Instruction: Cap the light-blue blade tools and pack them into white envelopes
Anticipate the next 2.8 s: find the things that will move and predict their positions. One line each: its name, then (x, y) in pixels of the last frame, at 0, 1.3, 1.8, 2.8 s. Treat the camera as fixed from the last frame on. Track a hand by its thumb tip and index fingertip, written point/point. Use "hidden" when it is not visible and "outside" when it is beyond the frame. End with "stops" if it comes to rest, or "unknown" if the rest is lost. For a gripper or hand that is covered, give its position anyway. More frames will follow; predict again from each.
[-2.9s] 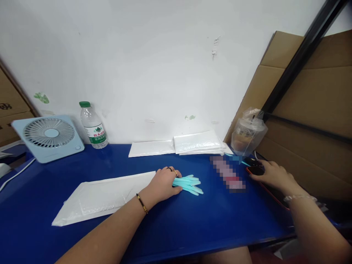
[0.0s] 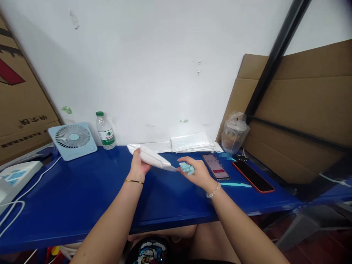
bunch of light-blue blade tools: (187, 168) (197, 178) (203, 146) (158, 161)
white padded envelope: (151, 157) (152, 169) (155, 170) (156, 165)
left hand: (143, 148)/(146, 148) (140, 150)/(145, 151) (143, 150)/(151, 151) (151, 156)/(156, 153)
right hand: (184, 170)/(180, 163) (200, 183)/(198, 183) (193, 144)/(191, 140) (157, 169)/(145, 162)

